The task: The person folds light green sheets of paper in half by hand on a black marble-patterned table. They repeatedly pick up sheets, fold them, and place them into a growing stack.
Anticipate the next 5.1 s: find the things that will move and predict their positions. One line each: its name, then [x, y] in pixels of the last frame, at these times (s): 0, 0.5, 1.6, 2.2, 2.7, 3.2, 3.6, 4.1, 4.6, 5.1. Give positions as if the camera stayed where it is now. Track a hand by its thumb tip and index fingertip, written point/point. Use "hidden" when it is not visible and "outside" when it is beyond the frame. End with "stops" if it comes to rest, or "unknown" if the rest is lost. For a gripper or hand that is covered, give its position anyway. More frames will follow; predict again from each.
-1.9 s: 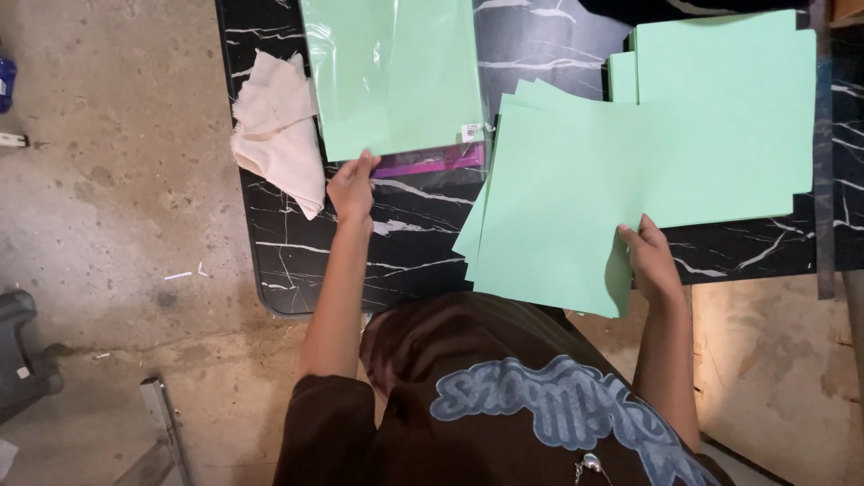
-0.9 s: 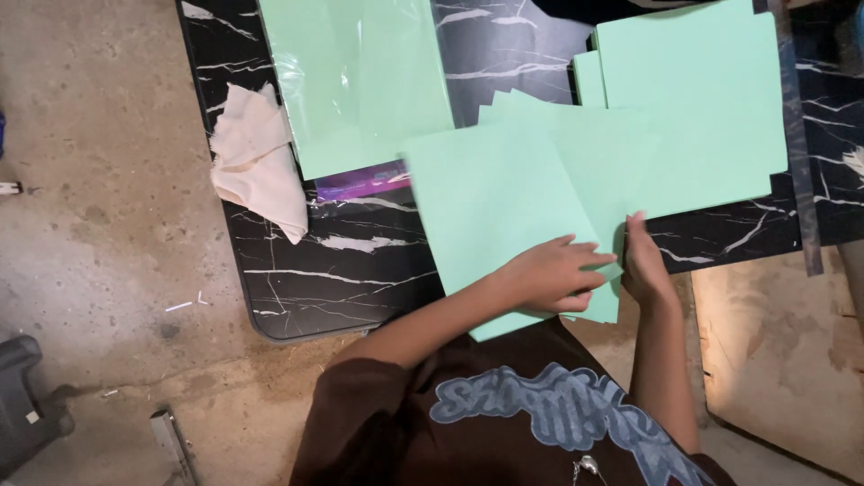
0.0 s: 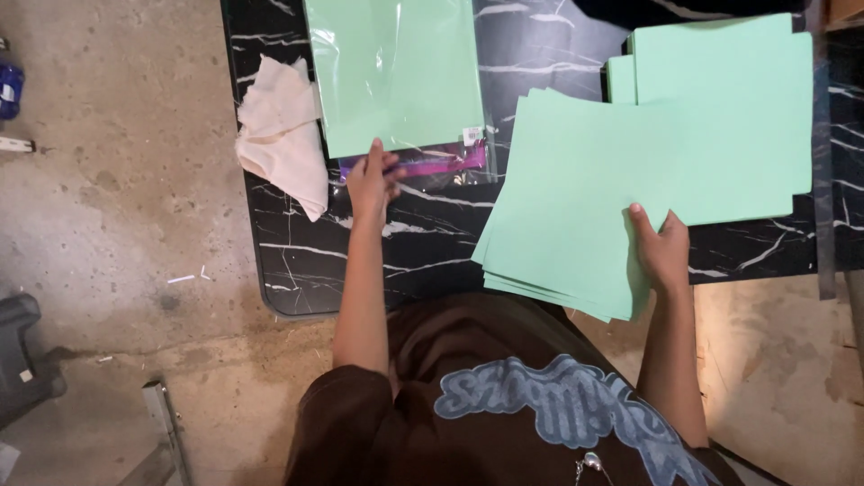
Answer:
bunch of light green paper sheets: [574, 203] [573, 206] [565, 203] [544, 194] [544, 193] [548, 196] [546, 194] [549, 200] [553, 194] [555, 193]
light green paper sheet: [397, 68] [396, 87] [565, 212] hidden hidden hidden hidden hidden hidden hidden
light green paper sheet: hidden hidden hidden [391, 74] [397, 77] [393, 128] [383, 258] [555, 182] hidden hidden
left hand: [378, 141]/[390, 155] [377, 168]/[387, 168] [579, 312]/[571, 284] [354, 136]/[366, 151] [368, 142]/[375, 152] [349, 219]/[355, 220] [338, 229]/[325, 207] [569, 274]/[575, 257] [414, 159]/[414, 157] [380, 131]/[388, 149]
right hand: [634, 206]/[637, 211] [635, 210]/[635, 213] [631, 225]/[624, 219] [591, 227]/[596, 224] [589, 228]/[594, 219] [589, 229]/[595, 221] [591, 230]/[597, 221] [603, 231]/[601, 218] [600, 226]/[599, 224] [606, 216]/[600, 218]

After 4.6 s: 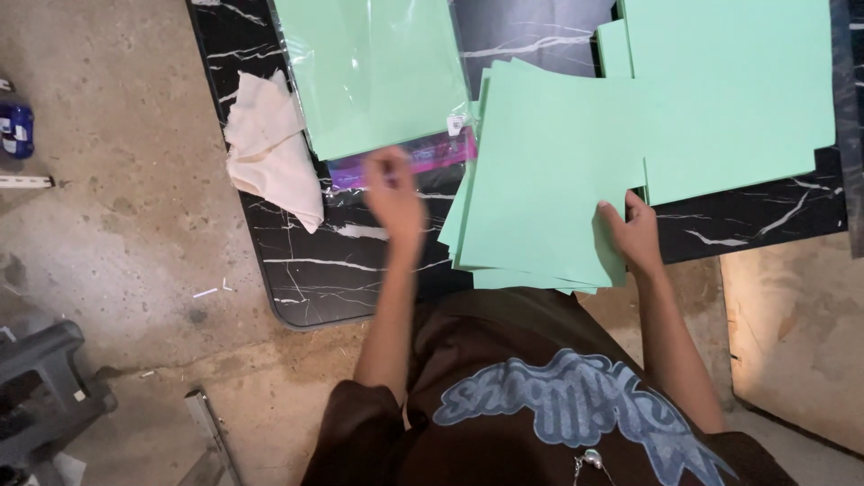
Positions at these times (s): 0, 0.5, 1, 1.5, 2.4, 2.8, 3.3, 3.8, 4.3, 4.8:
light green paper sheet: hidden [374, 60] [386, 138] [432, 162] hidden hidden hidden hidden hidden hidden
light green paper sheet: hidden hidden hidden hidden hidden [379, 51] [378, 68] [386, 129] [392, 120] [332, 243]
left hand: [401, 157]/[401, 154] [367, 131]/[378, 147] [354, 223]/[361, 221] [390, 281]/[423, 232] [455, 147]/[420, 128] [369, 130]/[378, 139] [372, 167]/[378, 166] [357, 231]/[365, 223] [372, 214]/[374, 210] [260, 300]/[265, 303]

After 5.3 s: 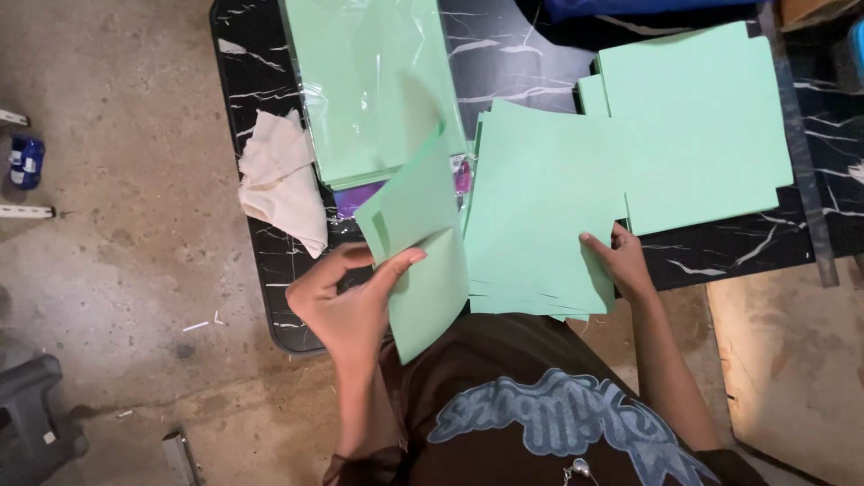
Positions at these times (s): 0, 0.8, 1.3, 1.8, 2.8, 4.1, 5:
bunch of light green paper sheets: [543, 208] [546, 210] [542, 214] [544, 218] [554, 207] [548, 205] [569, 197]
light green paper sheet: [419, 236] [338, 139] [341, 135] [268, 94] [560, 203] hidden hidden
light green paper sheet: hidden [404, 120] [521, 74] [521, 74] [521, 74] [652, 188] hidden
left hand: [411, 244]/[387, 241] [246, 187]/[258, 174] [297, 184]/[266, 191] [455, 227]/[458, 206] [561, 300]/[567, 288] [540, 308]/[563, 281] [355, 155]/[369, 173]
right hand: [582, 236]/[586, 234] [584, 239]/[589, 237] [585, 237]/[590, 232] [582, 241]/[588, 239] [662, 212]/[627, 203] [625, 211]/[600, 215] [611, 212]/[609, 213]

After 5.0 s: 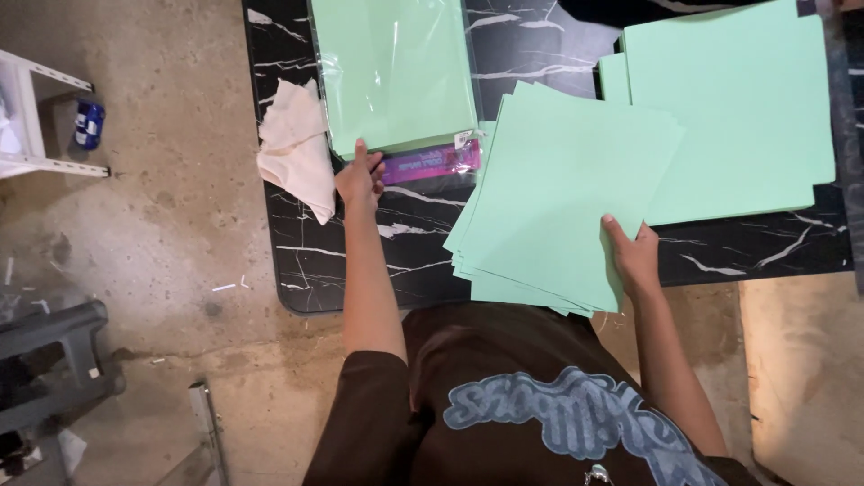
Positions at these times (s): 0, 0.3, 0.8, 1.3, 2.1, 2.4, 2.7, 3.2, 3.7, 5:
bunch of light green paper sheets: [567, 197] [568, 195] [563, 200] [561, 191] [555, 201] [554, 201] [556, 201] [559, 197] [561, 188] [550, 195]
light green paper sheet: [394, 65] [400, 68] [399, 130] [535, 215] hidden hidden hidden hidden hidden hidden
light green paper sheet: hidden hidden hidden hidden [390, 73] [389, 79] [401, 109] [409, 255] [529, 213] hidden
left hand: [359, 138]/[375, 156] [365, 152]/[369, 159] [447, 207]/[443, 179] [569, 297]/[561, 288] [337, 130]/[363, 156] [344, 144]/[360, 159] [362, 191]/[367, 203] [441, 235]/[438, 200] [598, 295]/[583, 287] [350, 126]/[362, 144]
right hand: [607, 217]/[608, 217] [608, 217]/[608, 222] [602, 222]/[604, 223] [616, 216]/[608, 238] [605, 215]/[599, 229] [603, 215]/[598, 235] [605, 213]/[600, 229] [607, 211]/[602, 224] [639, 203]/[624, 235] [596, 219]/[604, 222]

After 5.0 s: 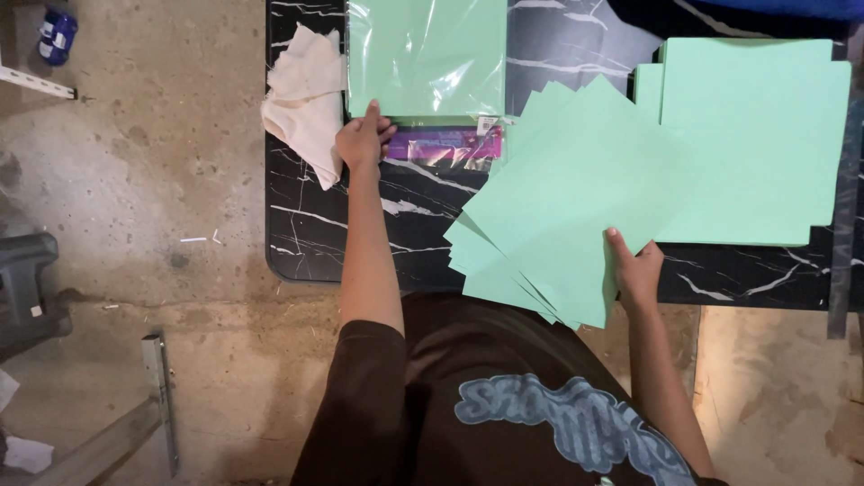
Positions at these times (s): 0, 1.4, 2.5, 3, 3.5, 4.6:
bunch of light green paper sheets: [567, 200] [563, 206] [740, 225] [742, 211] [751, 202] [605, 214]
light green paper sheet: [427, 49] [583, 221] hidden hidden hidden hidden
left hand: [374, 101]/[383, 122] [564, 314]/[569, 304] [554, 196]/[567, 175] [588, 193]/[597, 163] [578, 185]/[590, 156] [412, 115]/[416, 139]
right hand: [611, 230]/[616, 234] [634, 236]/[614, 242] [700, 236]/[739, 217] [735, 236]/[760, 224] [688, 216]/[702, 206] [643, 252]/[649, 248]

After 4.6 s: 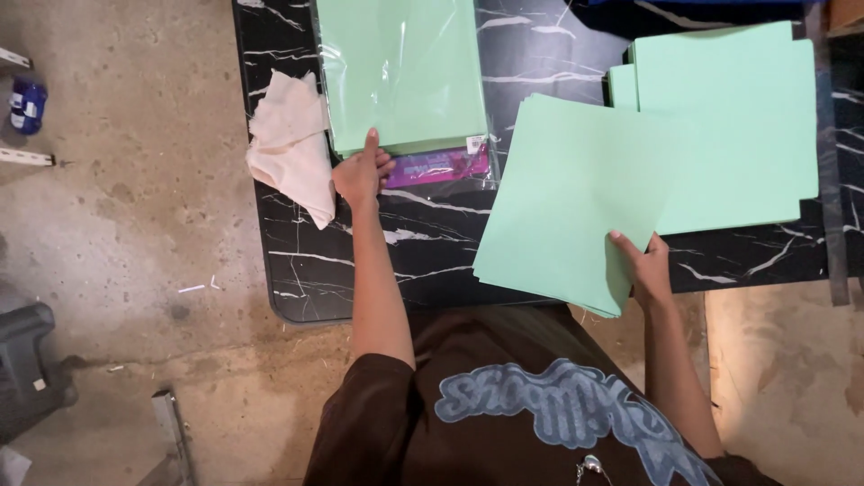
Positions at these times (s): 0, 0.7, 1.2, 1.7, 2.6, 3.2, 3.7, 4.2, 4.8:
light green paper sheet: [402, 62] [402, 183] [554, 187] [569, 213] hidden hidden hidden hidden hidden
light green paper sheet: hidden hidden hidden hidden [394, 76] [401, 135] [481, 158] [552, 217] hidden
left hand: [374, 131]/[382, 153] [337, 199]/[338, 199] [561, 278]/[546, 269] [582, 303]/[599, 295] [363, 148]/[374, 164] [347, 221]/[354, 237] [560, 228]/[558, 234] [583, 290]/[565, 282] [560, 275]/[559, 251]

